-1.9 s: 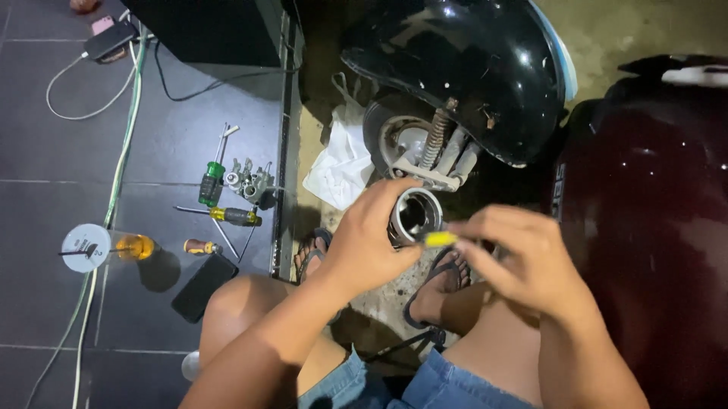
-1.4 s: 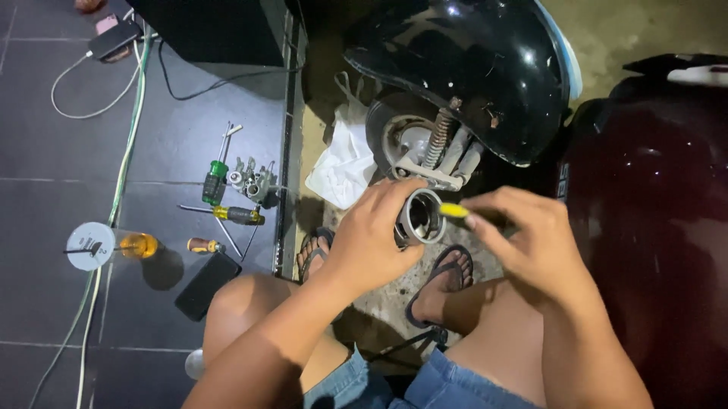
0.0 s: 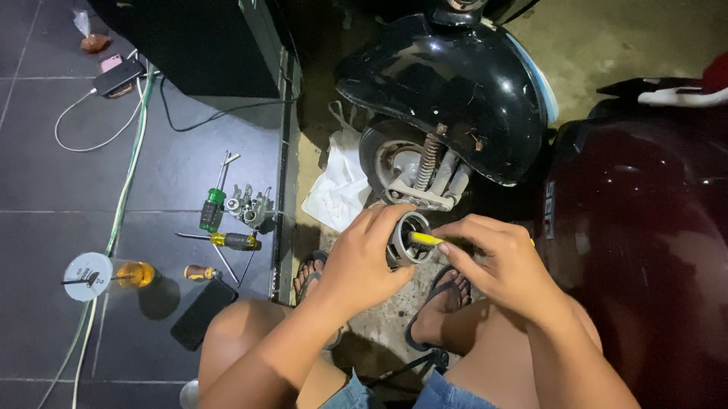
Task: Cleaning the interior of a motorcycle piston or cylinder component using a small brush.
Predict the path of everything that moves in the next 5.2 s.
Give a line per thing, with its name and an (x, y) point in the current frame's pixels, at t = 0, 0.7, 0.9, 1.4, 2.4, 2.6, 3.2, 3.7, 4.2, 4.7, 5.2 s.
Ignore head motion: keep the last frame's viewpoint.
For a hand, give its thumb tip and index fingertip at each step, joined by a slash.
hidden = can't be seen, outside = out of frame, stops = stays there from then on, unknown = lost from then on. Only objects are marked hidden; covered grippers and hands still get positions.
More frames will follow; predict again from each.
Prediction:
yellow-handled small brush: (433, 241) (433, 240) (434, 239) (432, 240) (432, 239) (432, 239) (430, 239) (446, 226) (445, 224) (448, 219) (449, 215)
right hand: (446, 245)/(435, 240) (446, 246)/(435, 239) (446, 246)/(434, 239) (445, 248)/(433, 239) (446, 245)/(433, 239) (446, 245)/(433, 239) (445, 245)/(431, 238) (457, 233)/(447, 224) (459, 235)/(449, 226) (462, 223)/(454, 215) (461, 216)/(455, 209)

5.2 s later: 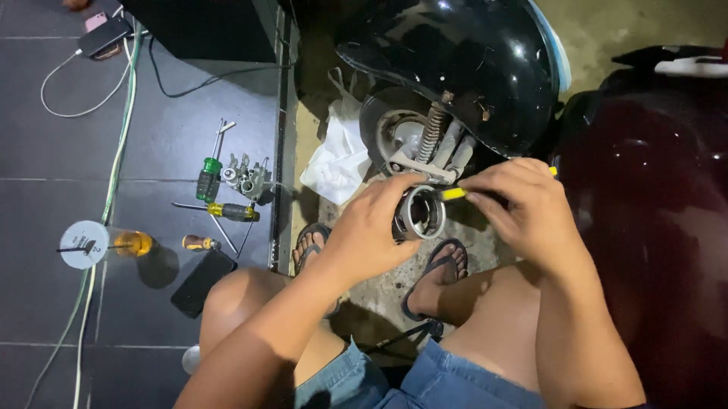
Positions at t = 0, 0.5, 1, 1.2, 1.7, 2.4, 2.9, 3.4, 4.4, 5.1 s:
silver metal piston: (419, 214) (422, 222) (419, 226) (422, 229) (424, 234) (419, 241) (417, 238) (411, 204) (400, 198) (405, 201)
yellow-handled small brush: (458, 193) (459, 194) (460, 196) (456, 202) (454, 205) (437, 229) (429, 225) (432, 218) (440, 203) (423, 214)
left hand: (416, 238)/(422, 179) (427, 250)/(430, 193) (426, 258)/(428, 198) (435, 273)/(422, 198) (439, 281)/(430, 206) (435, 273)/(436, 219) (435, 268)/(429, 203) (424, 225)/(409, 175) (403, 189)/(399, 160) (407, 186)/(408, 166)
right hand: (471, 194)/(465, 186) (471, 194)/(467, 185) (469, 194)/(465, 188) (465, 199)/(459, 194) (464, 203)/(460, 199) (443, 228)/(436, 222) (440, 229)/(428, 218) (445, 224)/(434, 215) (446, 203)/(441, 197) (434, 209)/(428, 208)

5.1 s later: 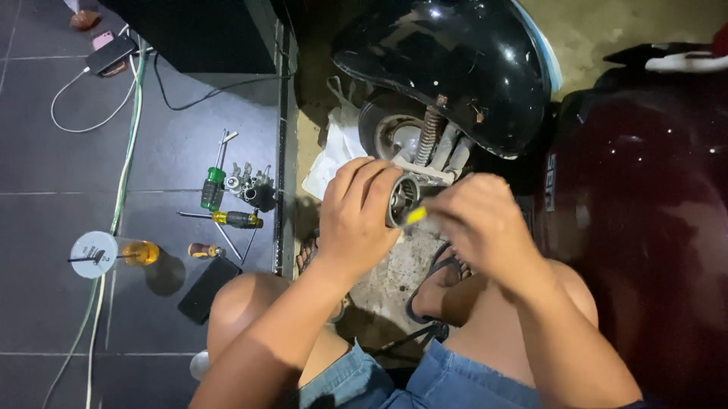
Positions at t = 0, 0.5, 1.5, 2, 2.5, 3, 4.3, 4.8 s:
silver metal piston: (402, 201) (400, 199) (400, 207) (402, 209) (408, 213) (408, 217) (403, 225) (403, 229)
left hand: (403, 187)/(403, 166) (397, 188)/(401, 164) (396, 205)/(404, 175) (404, 217)/(407, 176) (407, 233)/(414, 183) (412, 236)/(420, 185) (425, 245)/(414, 201) (422, 247)/(418, 211)
right hand: (430, 209)/(425, 208) (429, 214)/(425, 208) (424, 218)/(419, 213) (434, 199)/(432, 196) (438, 201)/(435, 196) (437, 199)/(435, 193) (436, 201)/(432, 200) (437, 206)/(432, 206)

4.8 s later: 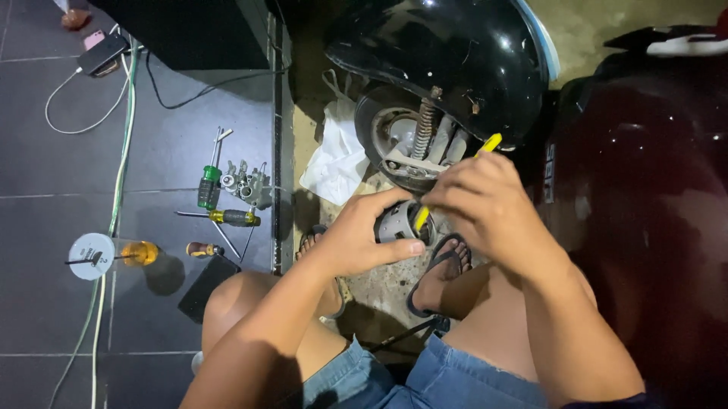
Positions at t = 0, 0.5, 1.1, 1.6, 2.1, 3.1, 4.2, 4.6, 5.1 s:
silver metal piston: (402, 226) (403, 235) (410, 239) (407, 233) (405, 232) (406, 225) (411, 222) (407, 211) (407, 207)
yellow-handled small brush: (425, 212) (427, 216) (439, 210) (437, 202) (440, 201) (446, 194) (441, 189) (419, 214) (420, 212)
left hand: (420, 245)/(416, 208) (418, 249)/(420, 228) (417, 271)/(416, 212) (408, 245)/(413, 209) (415, 255)/(420, 212) (419, 255)/(418, 204) (419, 251)/(412, 192) (410, 236)/(410, 180) (397, 227)/(407, 174)
right hand: (436, 203)/(431, 203) (434, 206)/(428, 208) (452, 217)/(444, 201) (453, 205)/(446, 191) (455, 202)/(447, 188) (462, 200)/(455, 185) (460, 194)/(448, 180) (440, 219)/(425, 204) (442, 225)/(432, 208)

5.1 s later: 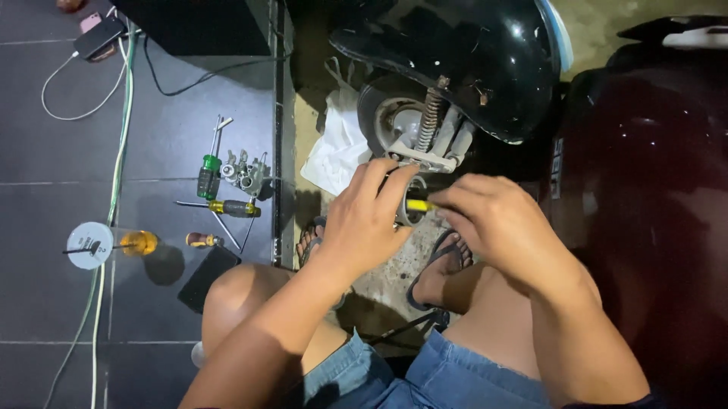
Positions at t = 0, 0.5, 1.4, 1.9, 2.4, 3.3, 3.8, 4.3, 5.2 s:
silver metal piston: (412, 200) (404, 197) (408, 196) (393, 178) (403, 185) (414, 201) (418, 201) (415, 204) (417, 210)
yellow-handled small brush: (425, 206) (432, 216) (444, 227) (549, 224) (473, 270) (470, 266) (484, 245) (487, 255) (482, 261)
left hand: (401, 220)/(414, 166) (396, 203)/(407, 164) (399, 214)/(407, 164) (400, 204)/(391, 153) (408, 215)/(396, 158) (430, 234)/(413, 167) (419, 230)/(415, 169) (419, 234)/(413, 172) (431, 242)/(420, 176)
right hand: (447, 219)/(438, 202) (445, 228)/(442, 220) (446, 240)/(451, 217) (487, 215)/(475, 185) (433, 239)/(421, 230) (438, 233)/(423, 220) (443, 214)/(428, 212) (444, 223)/(428, 221) (437, 240)/(431, 226)

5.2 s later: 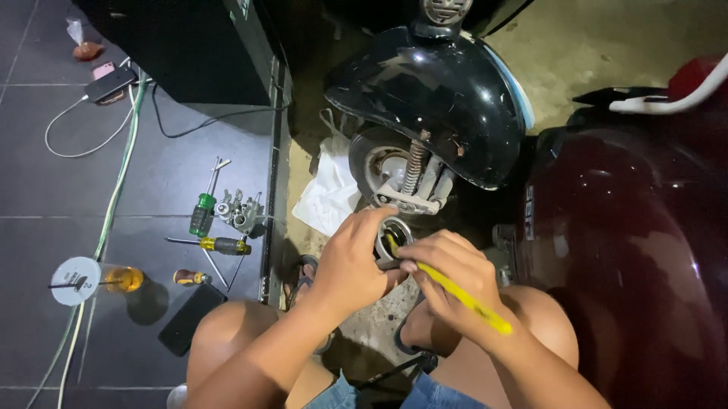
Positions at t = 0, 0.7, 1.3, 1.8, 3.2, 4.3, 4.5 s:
silver metal piston: (392, 241) (402, 255) (343, 290) (363, 298) (434, 324) (456, 325) (449, 313)
yellow-handled small brush: (448, 285) (463, 274) (360, 271) (393, 289) (471, 348) (507, 381) (489, 349)
left hand: (406, 271)/(394, 211) (421, 284)/(408, 256) (364, 293)/(348, 282) (391, 310)/(371, 298) (453, 348)/(446, 304) (477, 343)/(462, 299) (467, 331)/(455, 289)
right hand: (409, 267)/(403, 254) (422, 281)/(422, 249) outside outside (457, 354)/(459, 349) (488, 368)/(470, 361) (467, 341)/(459, 339)

